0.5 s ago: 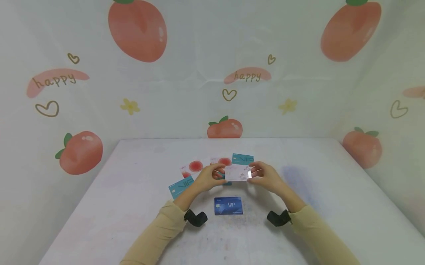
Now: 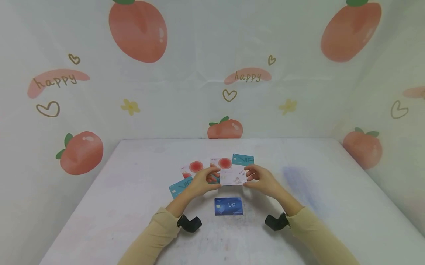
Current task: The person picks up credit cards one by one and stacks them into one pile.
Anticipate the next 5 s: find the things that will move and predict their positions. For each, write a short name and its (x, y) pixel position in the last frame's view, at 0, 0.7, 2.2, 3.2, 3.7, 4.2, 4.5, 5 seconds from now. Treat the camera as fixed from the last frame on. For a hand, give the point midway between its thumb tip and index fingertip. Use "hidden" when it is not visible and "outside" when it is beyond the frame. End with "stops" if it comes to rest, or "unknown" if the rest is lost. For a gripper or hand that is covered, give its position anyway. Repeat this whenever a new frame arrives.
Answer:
pale pink patterned card: (233, 177) (228, 181) (227, 192) (227, 198) (228, 201) (228, 203) stops
left hand: (219, 179) (214, 183) (214, 194) (213, 201) (213, 204) (213, 206) stops
right hand: (242, 178) (238, 182) (238, 193) (238, 200) (238, 203) (239, 206) stops

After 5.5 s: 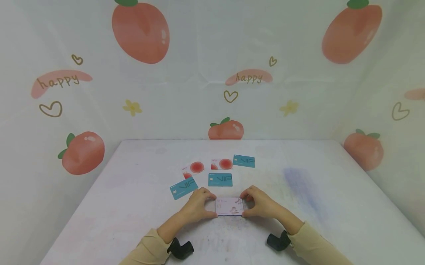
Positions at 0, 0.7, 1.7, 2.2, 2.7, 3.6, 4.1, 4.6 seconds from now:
left hand: (215, 210) (215, 210) (214, 206) (216, 193) (224, 176) (233, 157) stops
right hand: (240, 209) (240, 210) (240, 204) (244, 191) (249, 178) (251, 162) stops

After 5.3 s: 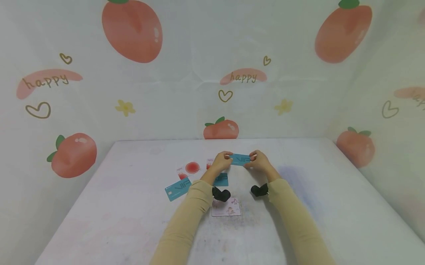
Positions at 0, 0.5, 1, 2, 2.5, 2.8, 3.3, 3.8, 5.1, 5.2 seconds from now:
teal VIP card: (240, 160) (241, 159) (240, 158) (238, 160) (237, 161) (237, 162) (236, 164) (233, 167) (228, 174) (228, 174)
left hand: (231, 157) (232, 155) (230, 156) (227, 159) (226, 161) (225, 162) (223, 164) (222, 167) (217, 174) (216, 175)
right hand: (245, 161) (247, 161) (247, 160) (247, 161) (247, 163) (247, 163) (245, 165) (243, 168) (239, 175) (238, 176)

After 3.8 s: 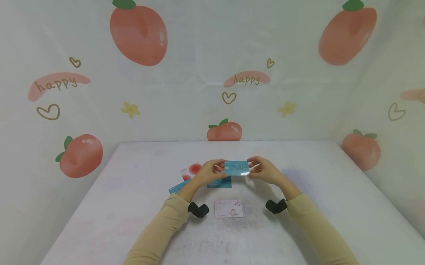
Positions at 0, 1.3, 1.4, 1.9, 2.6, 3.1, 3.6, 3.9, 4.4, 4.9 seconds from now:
teal VIP card: (236, 169) (231, 175) (231, 175) (230, 178) (229, 183) (227, 186) (227, 190) (227, 192) (227, 195) (227, 197)
left hand: (225, 169) (220, 176) (219, 177) (217, 180) (216, 185) (214, 188) (214, 192) (213, 194) (213, 197) (213, 199)
right hand: (246, 170) (242, 177) (241, 177) (240, 180) (239, 185) (238, 188) (238, 192) (237, 194) (237, 197) (237, 199)

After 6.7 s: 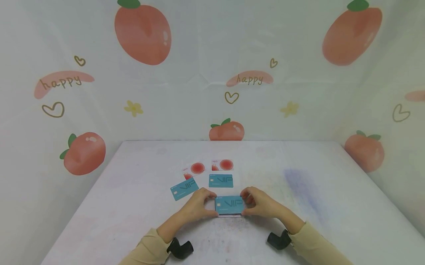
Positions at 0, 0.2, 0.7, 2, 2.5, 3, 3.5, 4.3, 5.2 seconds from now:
left hand: (215, 208) (215, 209) (216, 210) (216, 210) (215, 210) (213, 205) (206, 190) (206, 182) (208, 181)
right hand: (240, 207) (240, 208) (241, 210) (241, 211) (241, 211) (239, 203) (238, 193) (233, 182) (231, 182)

